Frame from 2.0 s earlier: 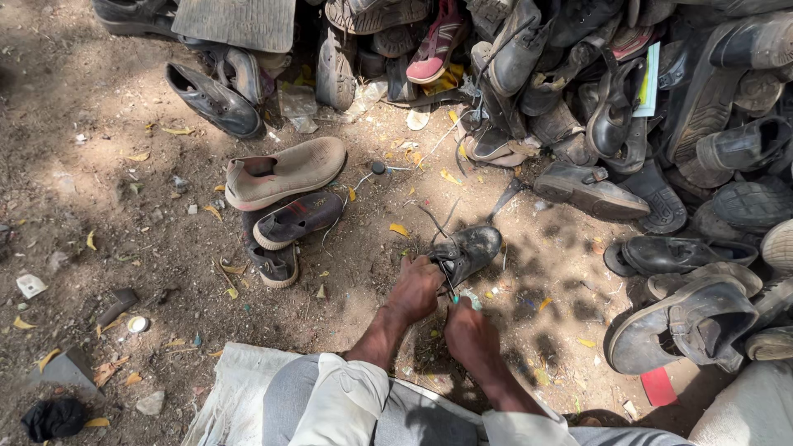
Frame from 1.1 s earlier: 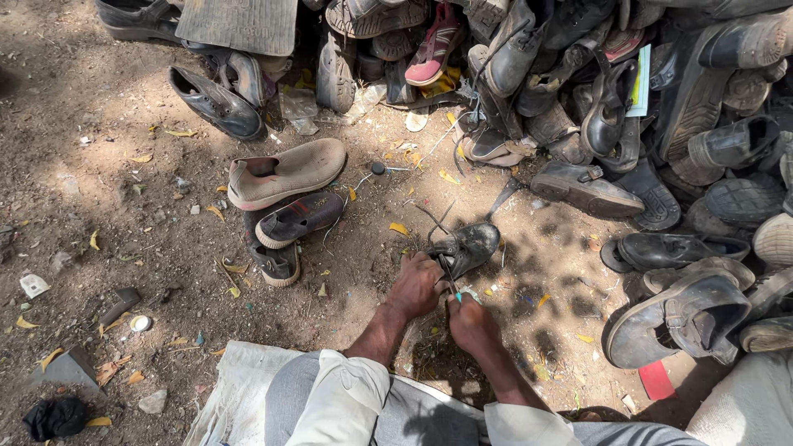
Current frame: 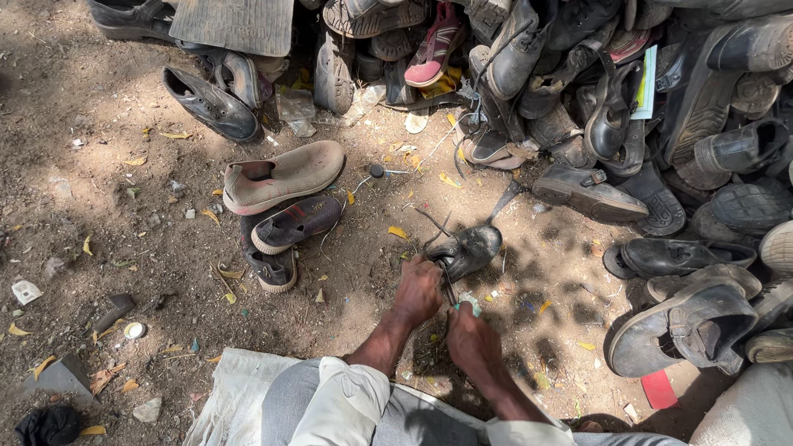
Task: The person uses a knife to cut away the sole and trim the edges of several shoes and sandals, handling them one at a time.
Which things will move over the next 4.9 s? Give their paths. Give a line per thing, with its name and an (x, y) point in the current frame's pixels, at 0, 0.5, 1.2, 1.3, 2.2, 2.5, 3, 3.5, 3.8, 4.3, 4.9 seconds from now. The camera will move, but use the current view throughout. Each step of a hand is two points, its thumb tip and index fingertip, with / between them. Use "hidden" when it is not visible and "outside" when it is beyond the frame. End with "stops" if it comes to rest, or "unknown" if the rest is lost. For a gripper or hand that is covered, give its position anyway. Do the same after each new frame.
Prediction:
knife with teal handle: (454, 300) (451, 287) (449, 286) (448, 285) (451, 319) (449, 304) (462, 329) (452, 308) (446, 294) (447, 312) (445, 305)
left hand: (429, 281)/(438, 278) (427, 282)/(436, 284) (432, 280)/(439, 281) (430, 280)/(439, 279) (443, 279)/(443, 277) (449, 292)/(445, 299) (457, 289)/(447, 290) (458, 280)/(447, 278) (460, 278)/(442, 275) (460, 266)/(443, 269) (464, 261)/(448, 262)
right hand: (456, 313)/(460, 319) (457, 299)/(463, 293) (453, 297)/(463, 286) (455, 297)/(459, 292) (454, 339)/(458, 337) (449, 310)/(451, 316) (459, 315)/(451, 331) (447, 312)/(444, 329) (441, 301)/(436, 310) (444, 320)/(432, 336) (438, 308)/(431, 320)

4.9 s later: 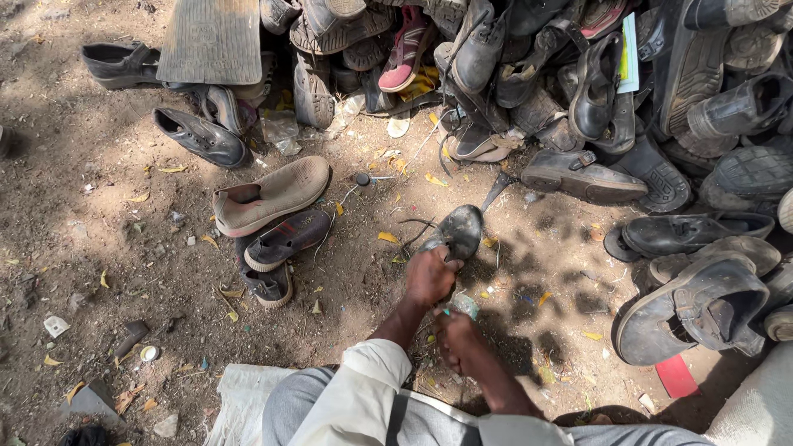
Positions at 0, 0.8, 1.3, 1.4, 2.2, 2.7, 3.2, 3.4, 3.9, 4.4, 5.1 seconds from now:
black lace-up shoe: (452, 242) (438, 233) (439, 233) (435, 235) (434, 233) (431, 231) (424, 232) (421, 234) (394, 296) stops
knife with teal handle: (446, 308) (446, 304) (447, 301) (446, 300) (455, 295) (451, 294) (449, 292) (459, 295) (463, 298) stops
left hand: (462, 262)/(447, 264) (465, 249)/(451, 256) (449, 282)/(446, 283) (445, 285)/(444, 284) (459, 289)/(458, 287) (460, 284)/(459, 278) (462, 273)/(460, 270) (462, 273)/(457, 278) (454, 300)/(446, 289) (454, 285)/(447, 289) (450, 284)/(449, 289)
right hand: (439, 312)/(433, 325) (432, 312)/(429, 323) (440, 305)/(438, 320) (443, 304)/(441, 320) (449, 297)/(445, 312) (443, 297)/(442, 312) (437, 298)/(433, 311) (447, 300)/(441, 306) (462, 307)/(461, 319) (457, 303)/(466, 302) (461, 301)/(466, 311)

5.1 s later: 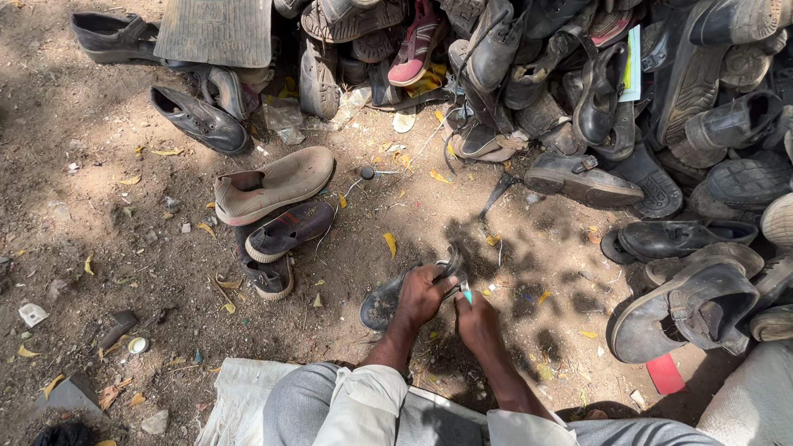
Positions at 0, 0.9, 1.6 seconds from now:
knife with teal handle: (466, 290) (454, 312) (447, 313)
right hand: (460, 296)/(463, 306) (454, 321)/(460, 320) (445, 322)/(443, 320)

